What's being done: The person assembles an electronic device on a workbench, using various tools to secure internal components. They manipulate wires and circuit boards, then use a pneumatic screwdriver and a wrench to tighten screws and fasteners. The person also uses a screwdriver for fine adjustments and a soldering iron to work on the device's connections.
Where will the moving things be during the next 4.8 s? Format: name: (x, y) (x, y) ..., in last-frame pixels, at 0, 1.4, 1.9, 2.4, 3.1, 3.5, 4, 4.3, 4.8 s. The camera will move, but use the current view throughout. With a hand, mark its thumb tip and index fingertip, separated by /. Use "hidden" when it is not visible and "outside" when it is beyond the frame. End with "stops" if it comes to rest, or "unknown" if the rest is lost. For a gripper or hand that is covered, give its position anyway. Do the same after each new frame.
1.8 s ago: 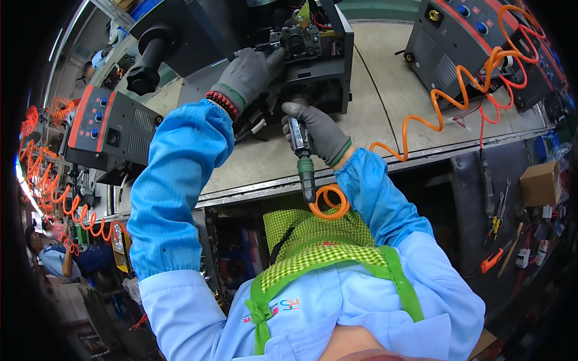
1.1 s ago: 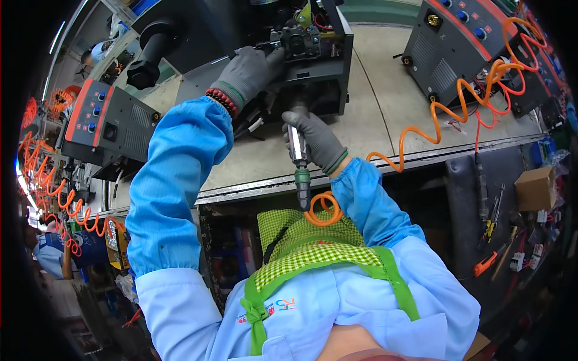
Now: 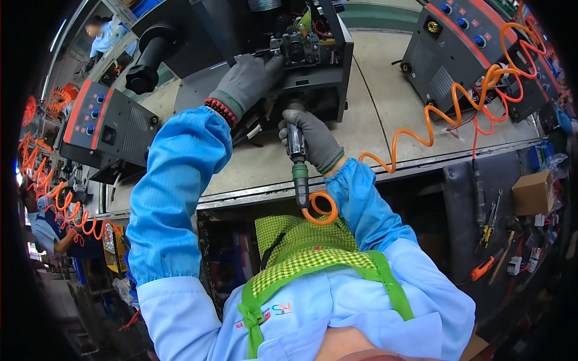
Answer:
pneumatic ratchet wrench with orange coiled hose: (296, 150) (303, 145) (307, 142) (314, 129) (306, 136) (302, 139) (299, 144) stops
small silver combination wrench: hidden (148, 246) (148, 246) (148, 246) (143, 237) (133, 161) (271, 85) (278, 73) hidden
left hand: (270, 77)/(279, 57) (262, 68)/(271, 64) (263, 59)/(272, 58) (196, 222)/(187, 214) (146, 242)/(144, 242) (138, 187)/(145, 174) (274, 89)/(278, 100) (280, 74)/(281, 89) (275, 90)/(271, 89)
right hand: (290, 110)/(285, 122) (293, 107)/(288, 116) (297, 103)/(291, 113) (303, 93)/(293, 103) (298, 98)/(291, 111) (293, 102)/(289, 114) (294, 104)/(290, 119) (293, 104)/(288, 115) (291, 108)/(285, 118)

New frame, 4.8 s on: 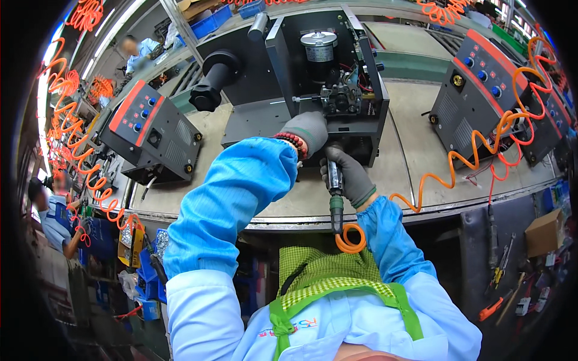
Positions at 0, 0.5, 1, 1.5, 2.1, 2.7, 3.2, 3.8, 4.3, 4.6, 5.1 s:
pneumatic ratchet wrench with orange coiled hose: (335, 183) (340, 184) (342, 182) (340, 182) (353, 180) (354, 179) (355, 186) (358, 184) stops
left hand: (319, 132)/(315, 131) (319, 129)/(314, 128) (315, 128)/(311, 129) (322, 125)/(316, 125) (347, 118)/(346, 131) (350, 117)/(349, 129) (350, 117)/(349, 130) (351, 117)/(349, 129) stops
right hand: (332, 150)/(326, 158) (333, 153)/(331, 157) (334, 150)/(332, 157) (334, 150)/(331, 161) (352, 147)/(343, 152) (351, 147)/(345, 152) (351, 154)/(347, 161) (352, 150)/(346, 154) (354, 152)/(346, 158) (354, 152)/(347, 159) (355, 150)/(349, 155)

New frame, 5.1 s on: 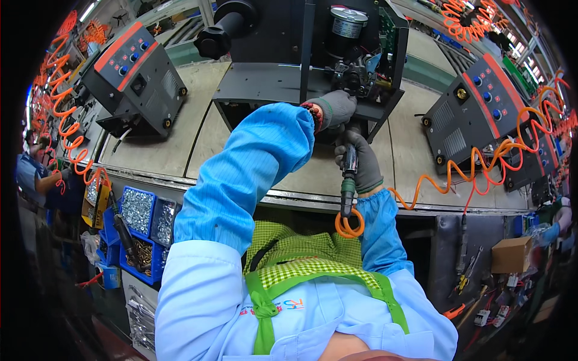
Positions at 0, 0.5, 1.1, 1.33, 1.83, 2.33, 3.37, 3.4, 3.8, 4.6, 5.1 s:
pneumatic ratchet wrench with orange coiled hose: (350, 167) (350, 166) (351, 166) (352, 167) (350, 168) (337, 185) (514, 265) (514, 267) (489, 275) stops
small silver combination wrench: hidden hidden hidden hidden hidden hidden (438, 193) (435, 194) (386, 176) hidden hidden
left hand: (358, 101)/(351, 112) (356, 102)/(350, 112) (357, 103)/(351, 112) (356, 101)/(351, 111) (357, 103)/(350, 112) (344, 99)/(342, 105) (384, 183)/(379, 189) (378, 182)/(374, 188) (325, 170)/(325, 178) (172, 208)/(169, 207) (128, 199)/(125, 197)
right hand: (351, 132)/(344, 135) (351, 132)/(342, 135) (354, 131)/(344, 135) (352, 132)/(343, 135) (352, 134)/(343, 136) (355, 154)/(342, 168) (490, 269)/(492, 258) (491, 269)/(491, 258) (473, 274)/(470, 272) (471, 257)/(481, 250) (478, 256)/(484, 250)

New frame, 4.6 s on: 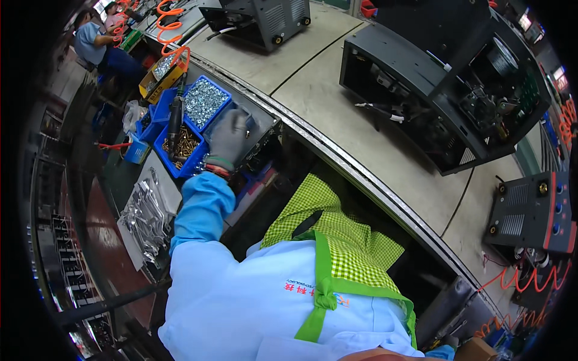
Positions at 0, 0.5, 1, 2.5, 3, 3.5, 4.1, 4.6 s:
large silver open-end wrench: hidden hidden (448, 334) (448, 322) (468, 295) (505, 220) (467, 123) (468, 96)
large silver open-end wrench: hidden hidden (447, 336) (446, 328) (468, 302) (510, 229) (494, 204) (494, 184)
left hand: (243, 115)/(240, 113) (198, 87)/(196, 84) (289, 73)/(292, 61) (413, 294)/(430, 283) (433, 229)/(442, 222) (474, 230)/(489, 210) (471, 134)/(468, 138) (473, 93)/(475, 104)
right hand: (448, 332)/(457, 333) (452, 336)/(460, 335) (438, 333)/(440, 336) (432, 335)/(437, 338) (468, 349)/(473, 350) (494, 226)/(490, 217) (475, 223)/(471, 201) (477, 215)/(488, 199)

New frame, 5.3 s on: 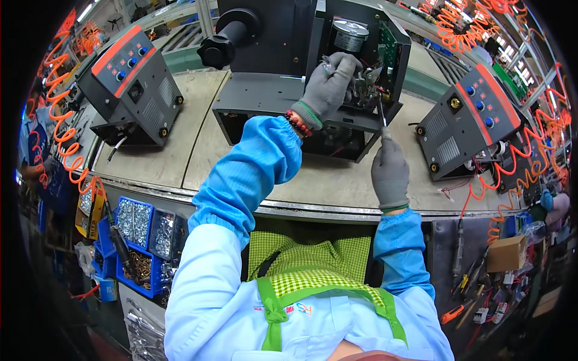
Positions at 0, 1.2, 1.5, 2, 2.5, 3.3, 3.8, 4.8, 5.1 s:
large silver open-end wrench: (332, 72) (365, 125) (368, 142) (355, 78) (365, 104) (366, 124) (356, 87) (367, 122) (360, 128)
large silver open-end wrench: (383, 119) (390, 118) (393, 120) (390, 116) (390, 119) (392, 115) (392, 114) (388, 111) (386, 144)
left hand: (352, 57)/(362, 69) (367, 136)/(370, 130) (368, 160)/(369, 151) (368, 63)/(365, 88) (383, 103)/(374, 106) (368, 141)/(370, 134) (365, 70)/(367, 92) (384, 116)/(377, 117) (382, 118)/(380, 115)
right hand: (381, 151)/(386, 129) (383, 147)/(388, 127) (387, 145)/(391, 128) (383, 144)/(387, 127) (381, 145)/(386, 124) (388, 142)/(390, 126) (387, 140)/(388, 124) (386, 138)/(388, 125) (387, 152)/(391, 135)

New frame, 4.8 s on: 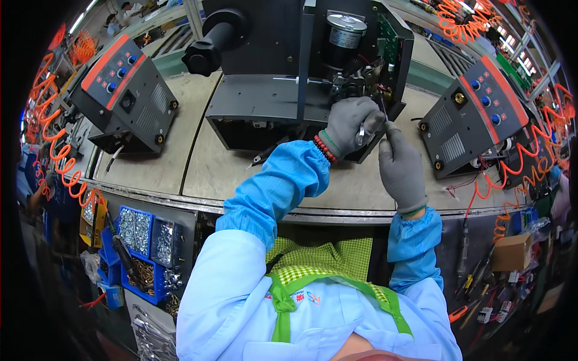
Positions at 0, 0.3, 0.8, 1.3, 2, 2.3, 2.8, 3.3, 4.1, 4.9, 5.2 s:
large silver open-end wrench: (364, 125) (355, 134) (199, 216) (172, 240) (140, 230) (129, 227) (129, 237) (131, 252) hidden hidden hidden
large silver open-end wrench: (386, 114) (383, 150) (218, 211) (187, 228) (152, 219) (140, 215) (138, 228) (136, 255) hidden hidden hidden
orange utility knife: (458, 314) (458, 314) (458, 314) (458, 314) (458, 314) (458, 314) (458, 314) (458, 314) (458, 314) (456, 310) (472, 297)
left hand: (383, 116)/(375, 117) (380, 121)/(378, 116) (239, 175)/(260, 171) (188, 230)/(184, 227) (182, 228)/(172, 224) (145, 217)/(136, 215) (145, 216)/(128, 211) (343, 86)/(356, 61) (320, 58)/(323, 48) (394, 194)/(408, 180) (376, 194)/(386, 179)
right hand: (385, 140)/(388, 124) (387, 154)/(391, 135) (289, 222)/(284, 207) (323, 203)/(317, 189) (325, 207)/(318, 194) (329, 207)/(323, 195) (347, 167)/(351, 139) (351, 91)/(373, 68) (336, 102)/(336, 70) (457, 302)/(455, 305) (478, 298)/(478, 285)

